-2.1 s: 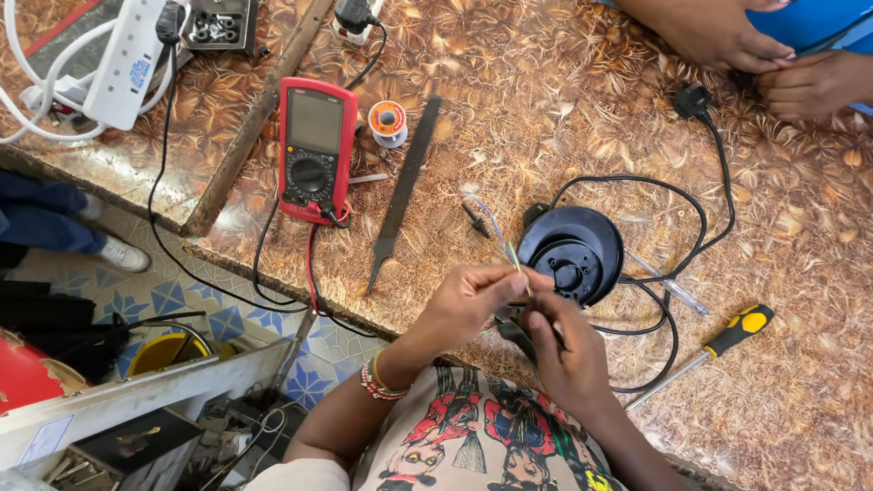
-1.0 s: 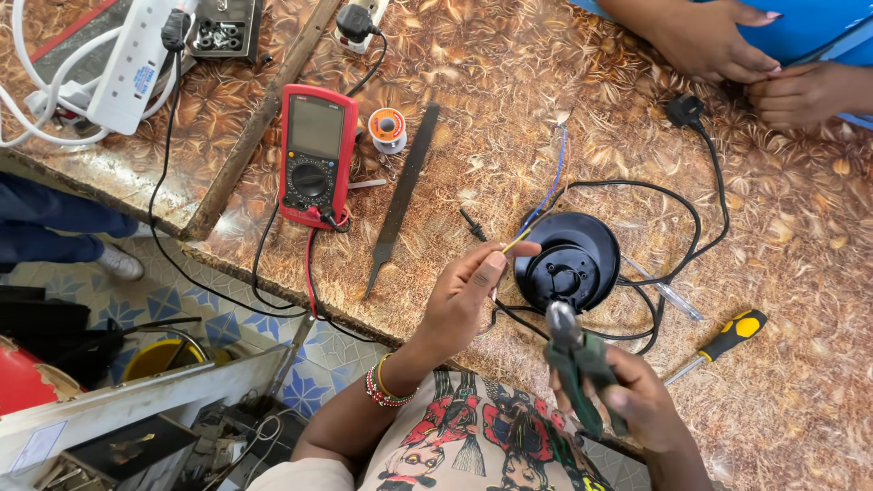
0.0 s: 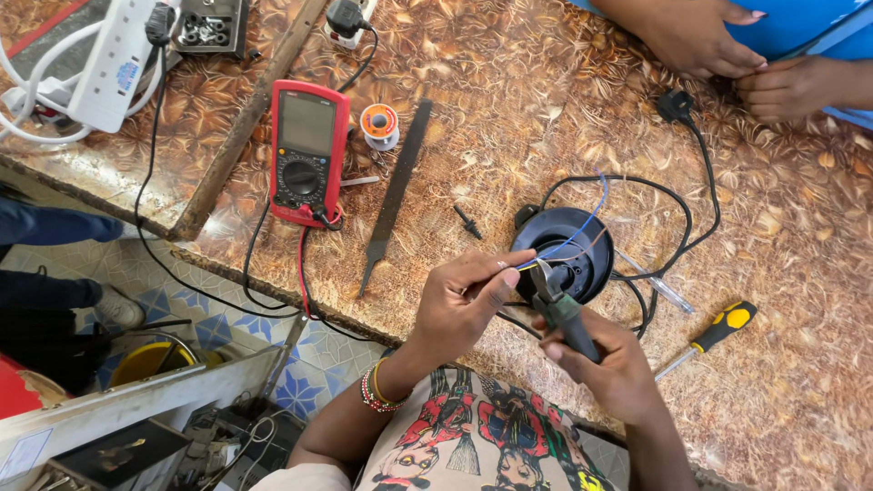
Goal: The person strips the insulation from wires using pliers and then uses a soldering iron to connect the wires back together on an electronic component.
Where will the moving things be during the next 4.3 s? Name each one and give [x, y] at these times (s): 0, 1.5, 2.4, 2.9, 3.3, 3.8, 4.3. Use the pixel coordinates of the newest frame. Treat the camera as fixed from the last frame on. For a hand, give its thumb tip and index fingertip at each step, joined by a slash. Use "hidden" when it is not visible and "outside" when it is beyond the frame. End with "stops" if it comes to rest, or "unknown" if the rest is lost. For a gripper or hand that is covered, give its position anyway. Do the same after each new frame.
green-handled cutting pliers: [561, 311] [570, 322] [559, 325] [562, 328] [562, 326] [542, 333] [497, 312]
left hand: [514, 273]/[531, 256] [522, 284]/[534, 313] [516, 288]/[518, 319] [517, 290]/[516, 324] [511, 280]/[530, 321] [502, 294]/[487, 331] [452, 277]/[459, 308]
right hand: [548, 350]/[543, 343] [561, 348]/[559, 334] [548, 356]/[548, 344] [549, 360]/[545, 350] [556, 361]/[542, 350] [528, 363]/[541, 365] [492, 338]/[499, 354]

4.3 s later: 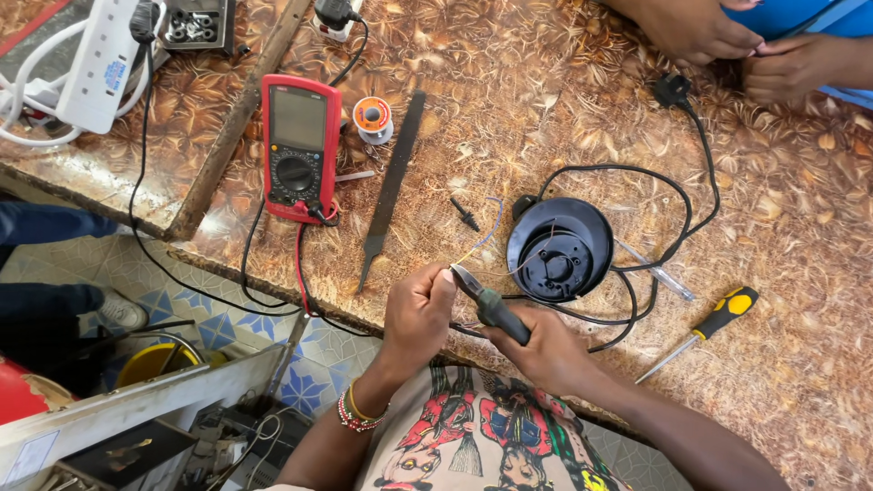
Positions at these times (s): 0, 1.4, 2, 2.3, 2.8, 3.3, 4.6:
green-handled cutting pliers: [492, 306] [490, 306] [498, 305] [502, 304] [504, 302] [507, 304] [513, 306]
left hand: [445, 272]/[453, 303] [437, 271]/[444, 303] [453, 273]/[457, 304] [463, 268]/[463, 299] [460, 271]/[462, 301] [462, 274]/[465, 303] [460, 274]/[472, 299]
right hand: [489, 332]/[496, 348] [486, 331]/[497, 341] [491, 326]/[502, 338] [487, 336]/[508, 351] [500, 330]/[497, 333] [499, 325]/[517, 340] [504, 328]/[528, 350]

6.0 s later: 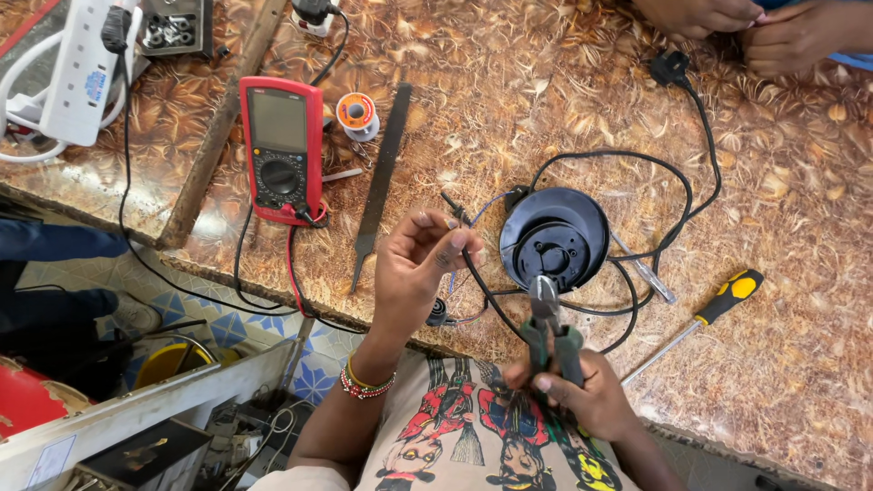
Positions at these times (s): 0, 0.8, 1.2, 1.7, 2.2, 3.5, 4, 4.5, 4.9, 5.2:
green-handled cutting pliers: [551, 334] [593, 331] [560, 290] [551, 283] [549, 282] [557, 282] [557, 280] [555, 282] [563, 282] [572, 263]
small round black connector with wires: [436, 312] [436, 312] hidden hidden hidden hidden [436, 285] hidden hidden hidden
left hand: [464, 236]/[452, 231] [460, 250]/[458, 249] [476, 266]/[474, 253] [492, 266]/[493, 252] [494, 255]/[501, 267] [449, 311]/[451, 298] [447, 294]/[450, 288] [495, 273]/[498, 248] [516, 251]/[518, 231] [515, 250]/[518, 234]
right hand: [540, 380]/[516, 374] [563, 340]/[560, 338] [552, 316]/[563, 301] [546, 301]/[558, 297] [540, 296]/[552, 296] [536, 302]/[534, 310] [539, 303]/[533, 314] [536, 310]/[533, 321] [556, 294]/[575, 287] [566, 286]/[577, 266]

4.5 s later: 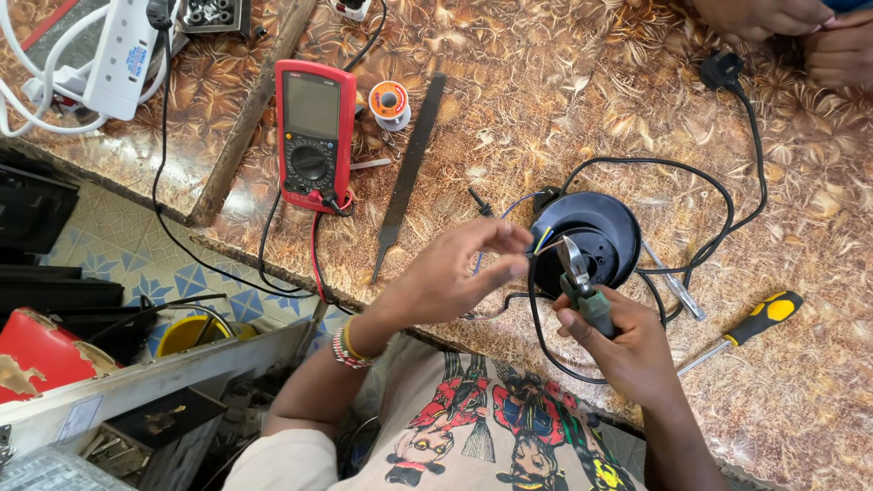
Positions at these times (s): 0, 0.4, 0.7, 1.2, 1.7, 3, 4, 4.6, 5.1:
green-handled cutting pliers: [584, 289] [592, 289] [603, 271] [597, 287] [584, 291] [570, 303] [576, 292] stops
left hand: [527, 277]/[529, 251] [549, 255]/[552, 235] [547, 254]/[551, 238] [551, 261]/[559, 249] [545, 257]/[545, 279] [535, 262]/[534, 296] [534, 264]/[524, 299] [535, 266]/[534, 305] [534, 261]/[537, 303]
right hand: [563, 317]/[558, 327] [584, 301]/[605, 296] [595, 294]/[608, 275] [578, 301]/[594, 303] [568, 307]/[580, 302] [551, 315]/[557, 311] [561, 306]/[583, 309] [551, 313]/[574, 304] [569, 296]/[584, 307]

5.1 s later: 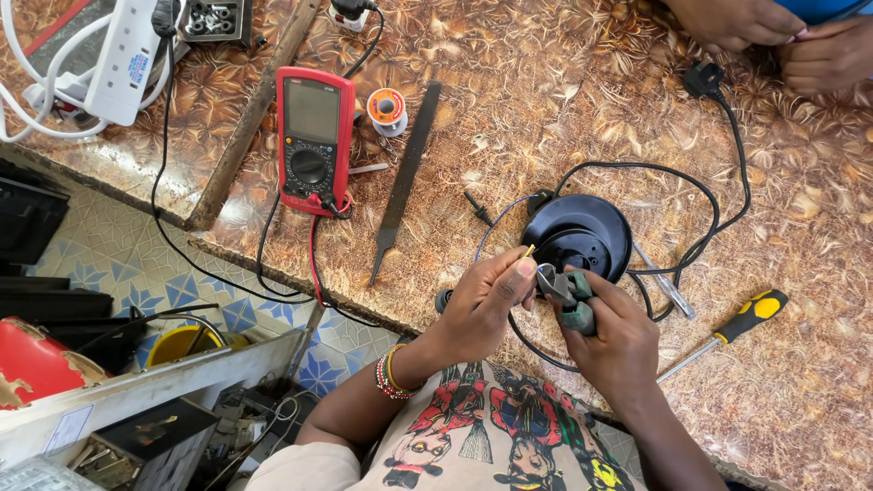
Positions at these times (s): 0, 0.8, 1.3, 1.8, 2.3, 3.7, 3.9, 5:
green-handled cutting pliers: [569, 296] [570, 297] [560, 302] [561, 298] [562, 307] [575, 300] [547, 291] [536, 321]
small round black connector with wires: [443, 300] [443, 300] [443, 300] [443, 300] hidden [455, 294] [475, 312] [479, 227]
left hand: [525, 259]/[529, 299] [524, 258]/[528, 298] [530, 257]/[542, 283] [511, 245]/[501, 281] [508, 257]/[521, 272] [480, 289]/[485, 298] [481, 288]/[496, 305] [498, 257]/[500, 253]
right hand: [560, 295]/[575, 306] [565, 297]/[579, 310] [538, 304]/[547, 322] [534, 311]/[531, 323] [551, 331]/[560, 334] [535, 325]/[538, 307] [519, 313]/[521, 292] [526, 343]/[523, 365]

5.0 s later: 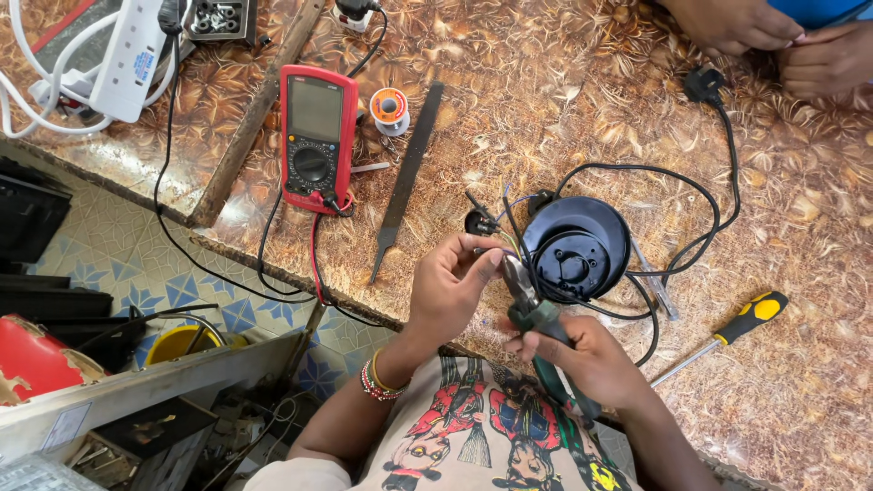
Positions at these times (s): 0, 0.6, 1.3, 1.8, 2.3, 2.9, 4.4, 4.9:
green-handled cutting pliers: [536, 318] [539, 310] [543, 312] [540, 311] [541, 311] [541, 301] [528, 304] [533, 304]
left hand: [499, 253]/[501, 248] [506, 259]/[508, 249] [383, 304]/[401, 293] [75, 62]/[76, 66] [385, 126]/[387, 117] [204, 57]/[169, 35] [504, 254]/[503, 240] [506, 262]/[509, 242]
right hand: [526, 339]/[522, 362] [526, 323]/[521, 348] [527, 324]/[520, 338] [526, 327]/[519, 339] [528, 325]/[518, 336] [530, 322]/[524, 330] [514, 322]/[500, 321] [516, 319]/[515, 333]

